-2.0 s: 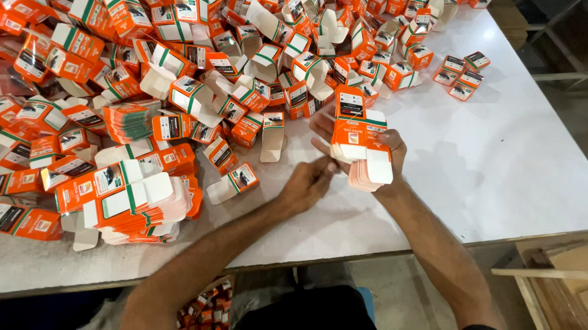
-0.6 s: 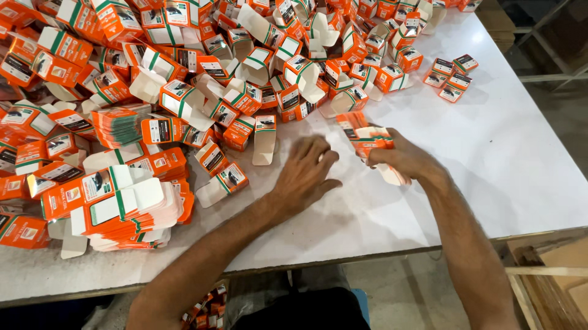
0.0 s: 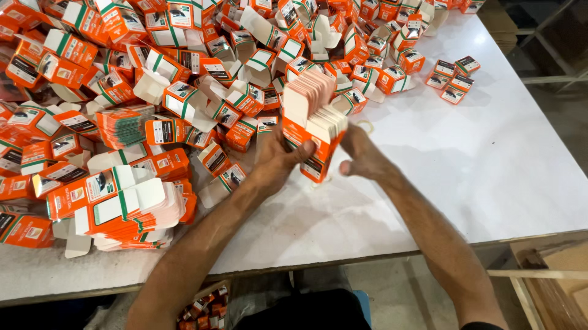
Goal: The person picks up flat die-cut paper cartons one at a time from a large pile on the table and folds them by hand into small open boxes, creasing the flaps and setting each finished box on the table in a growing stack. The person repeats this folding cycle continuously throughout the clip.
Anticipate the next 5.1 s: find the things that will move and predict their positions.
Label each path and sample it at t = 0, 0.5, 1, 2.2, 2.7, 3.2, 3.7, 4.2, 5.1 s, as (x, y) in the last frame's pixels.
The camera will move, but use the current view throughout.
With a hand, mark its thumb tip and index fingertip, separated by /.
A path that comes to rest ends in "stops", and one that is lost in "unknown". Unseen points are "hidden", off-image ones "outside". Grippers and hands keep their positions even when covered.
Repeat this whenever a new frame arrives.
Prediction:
stack of flat orange cartons: (312, 128) (308, 135) (314, 130) (334, 133) (333, 140) (339, 133) (343, 132) (333, 140) (339, 140)
orange and white carton: hidden hidden hidden (303, 143) (301, 147) (315, 150) (311, 143) hidden hidden
left hand: (313, 146)/(317, 128) (318, 154)/(297, 108) (337, 164)/(309, 116) (304, 150)/(294, 125) (293, 140)/(288, 119) (298, 146)/(303, 142) (310, 143)/(300, 141) (306, 148)/(311, 122) (295, 142)/(290, 126)
right hand: (343, 169)/(317, 116) (298, 171)/(295, 138) (301, 158)/(313, 119) (318, 158)/(312, 135) (306, 173)/(316, 133) (324, 153)/(317, 132) (311, 156)/(322, 130) (324, 162)/(315, 133) (306, 172)/(321, 130)

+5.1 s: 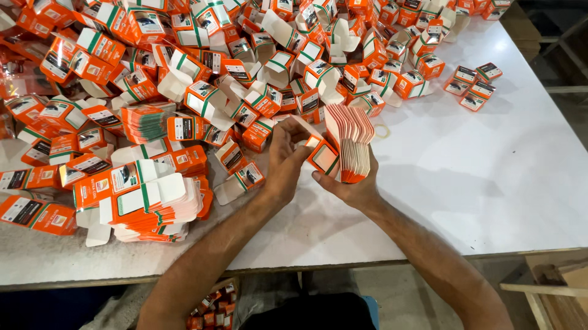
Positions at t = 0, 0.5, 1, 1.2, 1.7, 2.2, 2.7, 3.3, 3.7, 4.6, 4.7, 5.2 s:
stack of flat orange cartons: (352, 144) (352, 137) (353, 134) (338, 146) (358, 136) (349, 137) (344, 141) (342, 138) (339, 138) (319, 146) (321, 148) (342, 134)
orange and white carton: (320, 153) (326, 153) (239, 23) stops
orange and white carton: hidden hidden hidden hidden (326, 145) (318, 146) (317, 154) (324, 153) (320, 154) (185, 30) (183, 48) (204, 67)
left hand: (308, 144)/(304, 128) (312, 144)/(315, 141) (296, 133)/(285, 106) (322, 151)/(317, 138) (317, 149)/(314, 137) (310, 141)/(306, 123) (311, 143)/(312, 134) (305, 150)/(310, 149) (300, 150)/(307, 143) (299, 151)/(294, 126) (299, 152)/(297, 143) (296, 148)/(290, 131)
right hand: (318, 175)/(335, 133) (336, 160)/(327, 137) (329, 158)/(331, 130) (328, 168)/(319, 143) (327, 161)/(333, 138) (319, 170)/(328, 134) (319, 174)/(325, 137) (327, 159)/(320, 138) (322, 158)/(319, 136) (304, 174)/(300, 145) (309, 172)/(300, 150) (311, 160)/(315, 140)

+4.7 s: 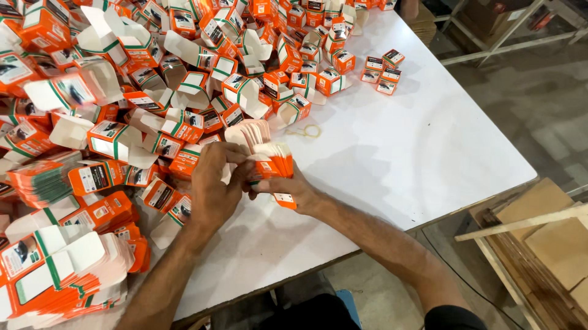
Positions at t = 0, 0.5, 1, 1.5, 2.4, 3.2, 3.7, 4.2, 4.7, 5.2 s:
stack of flat orange cartons: (268, 158) (286, 139) (281, 142) (288, 141) (284, 148) (287, 143) (295, 142) (274, 159) (288, 141) (288, 143)
orange and white carton: (73, 90) (104, 110) stops
left hand: (247, 166)/(243, 158) (243, 164)/(233, 148) (238, 160)/(238, 149) (249, 162)/(246, 157) (262, 170)/(254, 147) (250, 160)/(249, 154) (262, 161)/(257, 161) (259, 162)/(251, 152) (248, 164)/(234, 148) (241, 154)/(244, 145)
right hand: (262, 184)/(248, 164) (262, 172)/(262, 150) (264, 176)/(259, 143) (261, 174)/(267, 138) (273, 176)/(264, 152) (275, 172)/(266, 148) (262, 176)/(275, 141) (270, 182)/(256, 161) (268, 173)/(266, 144) (270, 178)/(266, 144)

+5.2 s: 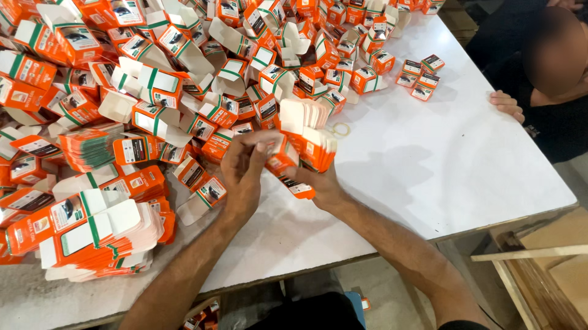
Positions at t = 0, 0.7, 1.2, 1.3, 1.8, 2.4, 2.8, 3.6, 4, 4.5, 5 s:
stack of flat orange cartons: (311, 139) (312, 144) (300, 154) (302, 150) (319, 136) (314, 137) (323, 137) (316, 142) (317, 136) (317, 137) (324, 135)
left hand: (264, 145)/(268, 137) (283, 155)/(270, 161) (286, 158)/(281, 145) (283, 155)/(278, 153) (279, 150)/(285, 148) (275, 149)/(275, 144) (285, 153)/(283, 151) (277, 154)/(274, 146) (278, 155)/(272, 146) (274, 151)/(276, 144) (284, 156)/(283, 155)
right hand: (289, 172)/(289, 139) (283, 177)/(300, 133) (292, 174)/(280, 155) (300, 166)/(283, 151) (292, 169)/(296, 139) (298, 164)/(291, 142) (292, 168)/(301, 138) (309, 158)/(286, 149) (295, 166)/(296, 134) (298, 167)/(294, 139) (296, 164)/(299, 138)

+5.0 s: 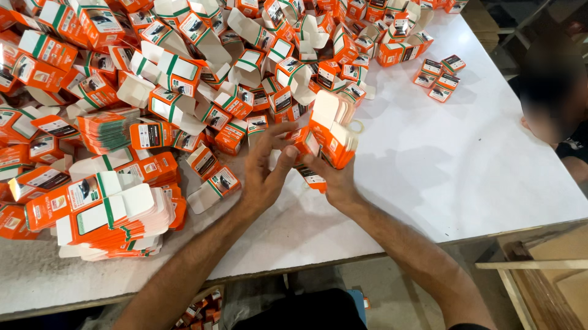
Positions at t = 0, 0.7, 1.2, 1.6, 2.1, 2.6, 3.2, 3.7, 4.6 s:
stack of flat orange cartons: (334, 131) (311, 151) (331, 131) (324, 138) (328, 132) (327, 134) (323, 137) (323, 141) (327, 133)
left hand: (294, 150)/(292, 149) (295, 152)/(295, 139) (288, 149)/(280, 130) (285, 145)/(277, 125) (287, 147)/(293, 142) (268, 131)/(257, 101) (294, 151)/(293, 129) (284, 145)/(272, 127) (285, 148)/(290, 143)
right hand: (305, 159)/(309, 133) (304, 165)/(290, 154) (306, 162)/(308, 127) (295, 174)/(303, 133) (312, 154)/(305, 134) (310, 154)/(304, 129) (310, 160)/(301, 138) (294, 174)/(307, 134) (311, 154)/(304, 133)

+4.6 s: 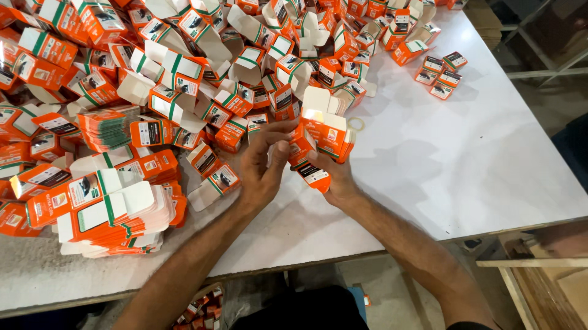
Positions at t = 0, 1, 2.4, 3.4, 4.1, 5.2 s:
orange and white carton: hidden hidden hidden (305, 142) (301, 154) hidden
left hand: (286, 147)/(291, 141) (288, 147)/(283, 129) (278, 129)/(275, 125) (294, 149)/(291, 145) (287, 142)/(291, 137) (296, 150)/(291, 131)
right hand: (312, 152)/(304, 131) (313, 156)/(296, 140) (300, 162)/(312, 129) (302, 159)/(306, 132) (309, 156)/(305, 132) (310, 154)/(299, 140)

